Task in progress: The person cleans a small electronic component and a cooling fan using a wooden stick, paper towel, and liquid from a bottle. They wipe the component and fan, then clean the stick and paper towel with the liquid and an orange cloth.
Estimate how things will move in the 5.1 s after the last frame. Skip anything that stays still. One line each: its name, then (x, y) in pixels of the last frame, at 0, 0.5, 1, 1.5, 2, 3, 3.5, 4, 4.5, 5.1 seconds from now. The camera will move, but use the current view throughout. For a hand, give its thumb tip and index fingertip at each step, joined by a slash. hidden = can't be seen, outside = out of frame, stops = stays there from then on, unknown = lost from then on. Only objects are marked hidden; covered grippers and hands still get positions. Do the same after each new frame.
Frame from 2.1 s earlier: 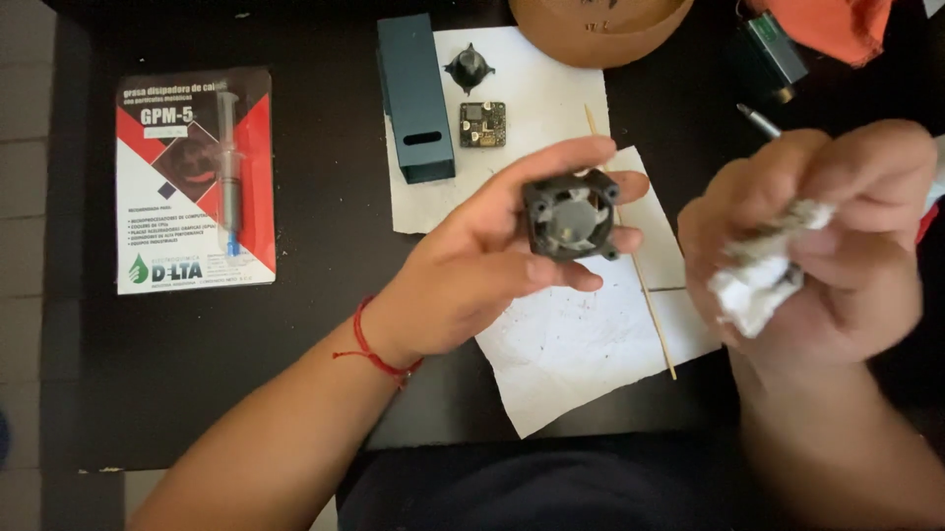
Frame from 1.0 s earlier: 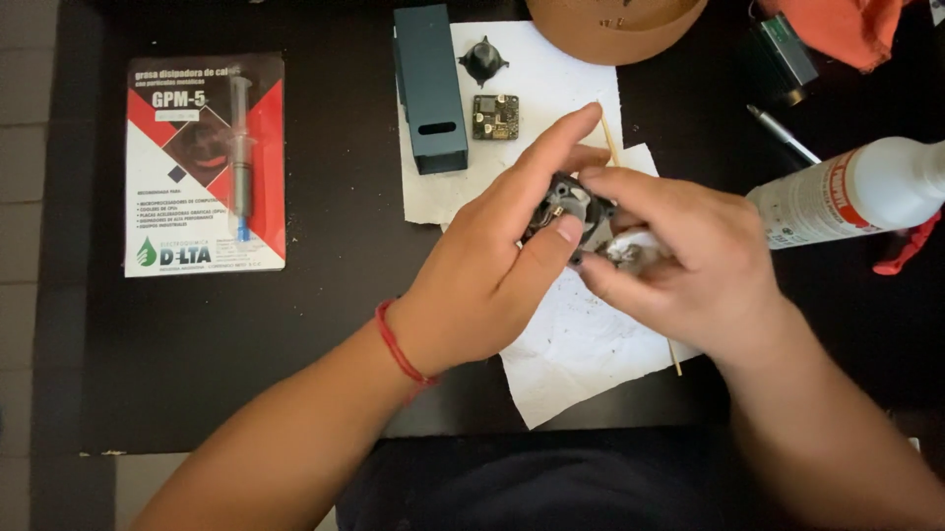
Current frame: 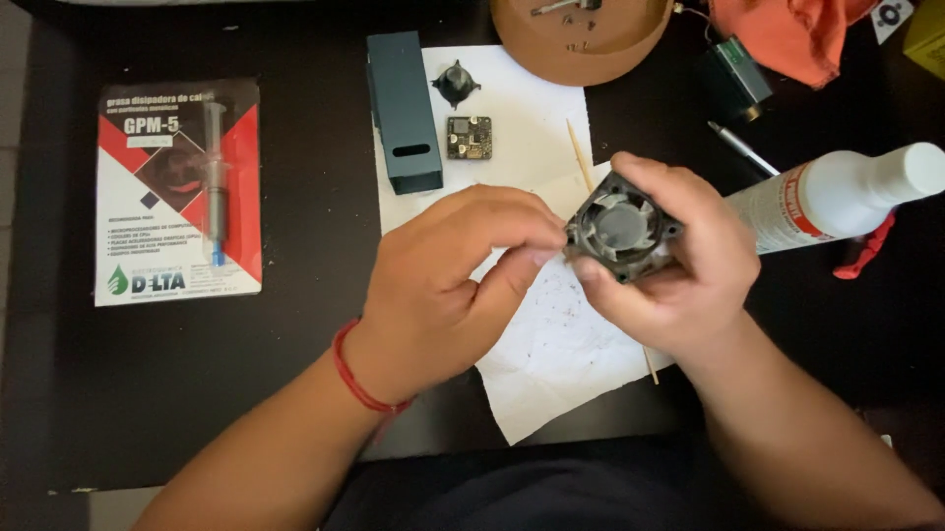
small black cooling fan: (622, 227) (632, 240) (628, 261) (625, 259) (610, 266) (541, 290) (556, 299) stops
crumpled dirty paper towel: hidden hidden hidden hidden hidden (644, 221) (636, 244) (615, 261) (524, 157) (595, 258)
thin wooden stick: (582, 159) (582, 159) (582, 159) (582, 159) (582, 159) (582, 159) (582, 159) (582, 159) (582, 159) (771, 244)
left hand: (540, 237)/(554, 243) (561, 280)/(555, 272) (548, 261)/(551, 326) (556, 290)/(557, 279) (538, 260)/(545, 256) (494, 288)/(560, 268) (522, 277)/(561, 232) (592, 228)/(580, 217) (541, 160)/(511, 136) (584, 196)/(571, 233)
right hand: (580, 253)/(629, 164) (598, 288)/(624, 180) (589, 296)/(629, 199) (596, 306)/(604, 194) (576, 302)/(586, 206) (657, 221)/(635, 174) (625, 212)/(628, 137) (696, 287)/(635, 183) (695, 229)/(686, 229) (745, 250)/(741, 253)

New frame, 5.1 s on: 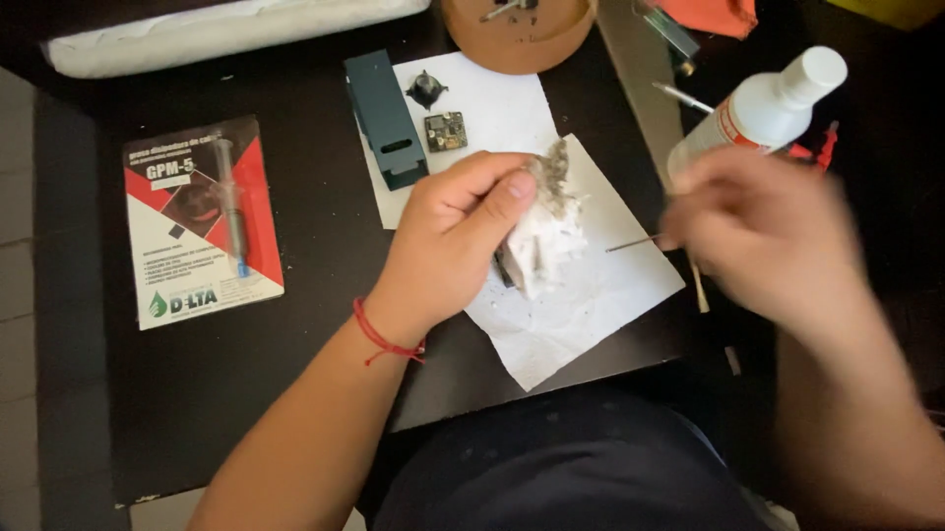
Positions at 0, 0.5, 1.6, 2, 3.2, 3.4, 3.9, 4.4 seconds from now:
crumpled dirty paper towel: (546, 229) (559, 249) (592, 247) (583, 263) (610, 327) (602, 306) (616, 301) (620, 299)
thin wooden stick: (669, 184) (781, 285) (839, 364) (821, 367) (721, 393) hidden hidden hidden
left hand: (524, 178)/(525, 213) (546, 181)/(582, 178) (556, 201)/(575, 208) (561, 207)/(580, 193) (606, 292)/(655, 278) (594, 291)/(644, 242) (587, 275)/(605, 266) (598, 293)/(594, 285)
right hand: (684, 205)/(682, 209) (793, 274)/(778, 248) (748, 333)/(696, 329) (735, 341)/(683, 340) (631, 318)/(596, 326) (609, 309)/(595, 314) (622, 312)/(598, 282) (623, 312)/(580, 260)

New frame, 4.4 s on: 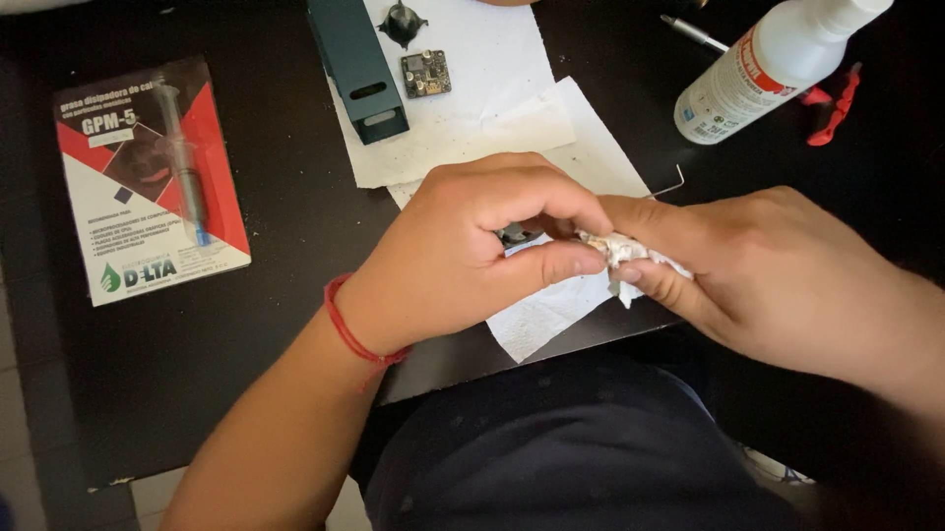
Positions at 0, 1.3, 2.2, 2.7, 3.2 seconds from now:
crumpled dirty paper towel: (628, 263) (629, 239) (500, 50) (452, 29) (452, 29)
thin wooden stick: hidden (896, 313) outside hidden hidden
left hand: (605, 257)/(601, 247) (600, 246)/(618, 231) (484, 94)/(473, 28) (317, 181)/(312, 113) (644, 386)/(651, 295)
right hand: (628, 276)/(581, 218) (595, 290)/(597, 144) outside unknown

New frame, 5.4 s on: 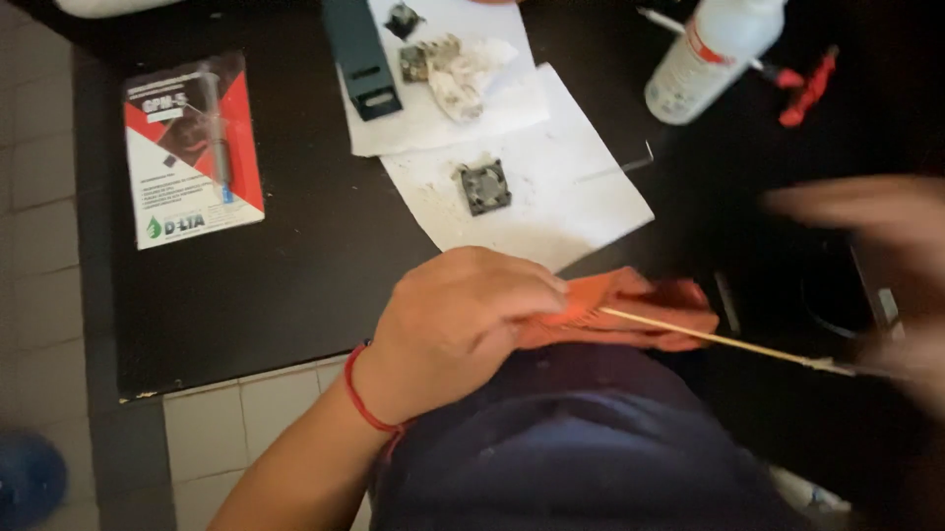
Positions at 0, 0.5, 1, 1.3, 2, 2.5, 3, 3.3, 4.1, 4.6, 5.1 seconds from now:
thin wooden stick: (723, 341) hidden hidden hidden hidden hidden hidden (671, 292) (603, 277) (626, 284) hidden
orange cloth: (620, 310) (608, 329) (601, 333) (610, 337) (606, 332) (601, 311) (604, 295) (599, 309) (583, 307) (602, 317) (597, 331)
left hand: (521, 290)/(539, 315) (552, 317)/(573, 311) (594, 330)/(586, 334) (598, 325)/(575, 328) (595, 326)/(547, 334) (576, 308)/(571, 299) (561, 317)/(515, 252) (563, 265)/(599, 257) (522, 271)/(553, 266) (586, 315)/(584, 307) (610, 301)/(619, 288)
right hand: (739, 378)/(704, 227) (626, 350)/(611, 369) (608, 356)/(637, 386) (620, 359)/(650, 390) (632, 344)/(659, 365) (643, 338)/(655, 360) (690, 309)/(697, 323) (683, 328)/(676, 328) (628, 289)/(686, 311) (635, 297)/(626, 316) (647, 304)/(590, 289)

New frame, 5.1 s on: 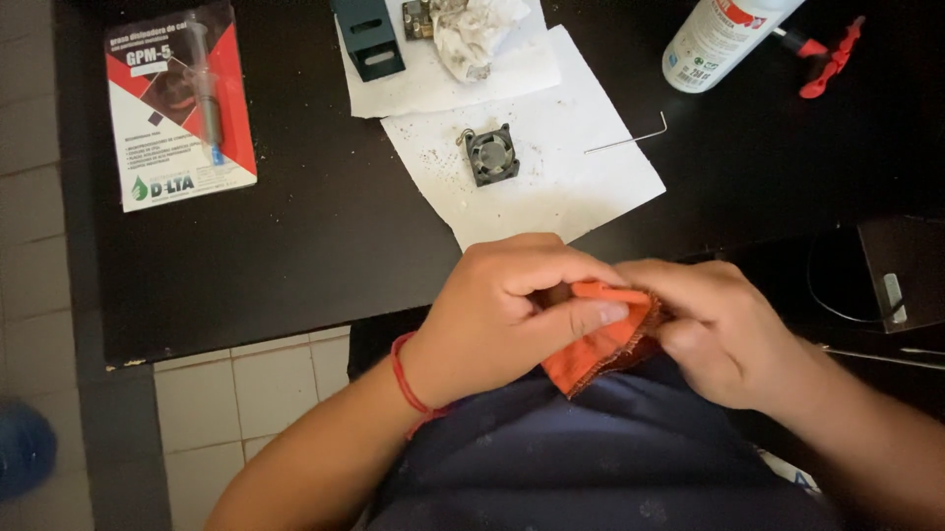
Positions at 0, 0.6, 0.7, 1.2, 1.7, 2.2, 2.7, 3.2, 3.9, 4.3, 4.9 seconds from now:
thin wooden stick: hidden hidden hidden (740, 457) (681, 428) (658, 385) (622, 416) (619, 422) (624, 422) (626, 423) (623, 414)
orange cloth: (602, 336) (622, 316) (611, 344) (607, 336) (612, 362) (587, 343) (561, 337) stops
white plastic bottle: (719, 35) (719, 35) (719, 35) (719, 35) (719, 35) (719, 35) (709, 30) (628, 137) (639, 76) stops
white bottle cap: hidden hidden hidden hidden hidden outside outside (610, 102) outside (687, 2) outside
left hand: (619, 307)/(628, 293) (618, 308)/(641, 314) (619, 321)/(637, 337) (616, 308)/(633, 264) (617, 299)/(608, 286) (561, 267)/(582, 272) (520, 221)/(554, 235) (531, 223)/(565, 232) stops
right hand: (658, 310)/(596, 290) (607, 325)/(592, 244) (611, 340)/(580, 278) (623, 339)/(591, 309) (598, 322)/(623, 373) (731, 233)/(665, 230) (671, 78)/outside (626, 188)/(630, 66) (643, 101)/outside (689, 47)/outside (681, 15)/outside

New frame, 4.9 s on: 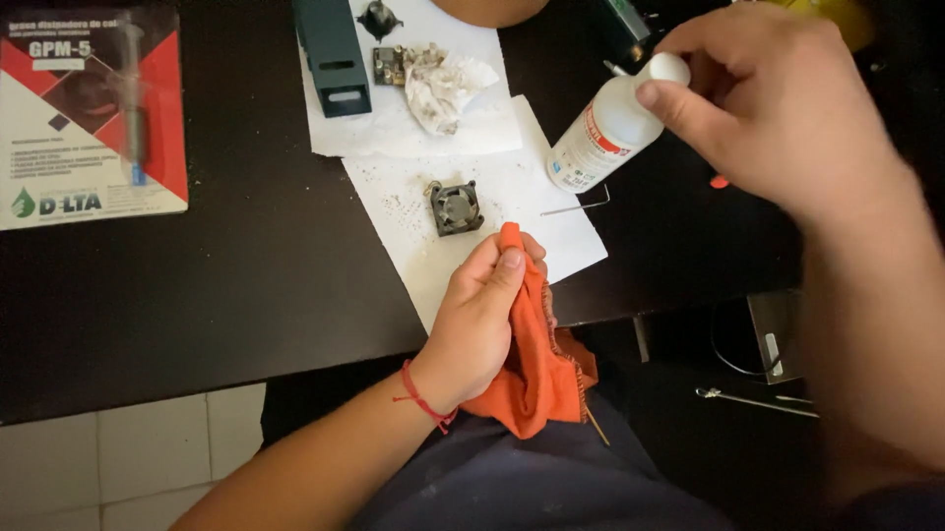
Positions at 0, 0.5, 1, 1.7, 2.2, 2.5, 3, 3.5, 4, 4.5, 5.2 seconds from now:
thin wooden stick: (595, 425) (596, 428) (594, 426) (597, 440) stops
white plastic bottle: (610, 130) (610, 130) (610, 130) (607, 133) (596, 208) (591, 204) stops
white bottle cap: (667, 72) (669, 77) (740, 54) hidden hidden hidden hidden hidden hidden hidden hidden
left hand: (517, 249)/(543, 264) (516, 251)/(543, 265) (517, 252)/(543, 265) (523, 257)/(557, 254) (532, 258)/(560, 257) (530, 256)/(558, 245) (531, 254)/(558, 246) (531, 253)/(557, 246) (538, 251)/(559, 243) (531, 256)/(558, 251) (528, 255)/(556, 257)
right hand: (649, 92)/(661, 70) (658, 90)/(655, 57) (737, 86)/(725, 65) (572, 163)/(646, 67) (583, 216)/(577, 162) (581, 214)/(575, 160) (591, 209)/(577, 159) (588, 210)/(575, 161) (598, 208)/(576, 166) (596, 217)/(576, 166) (592, 208)/(576, 160)

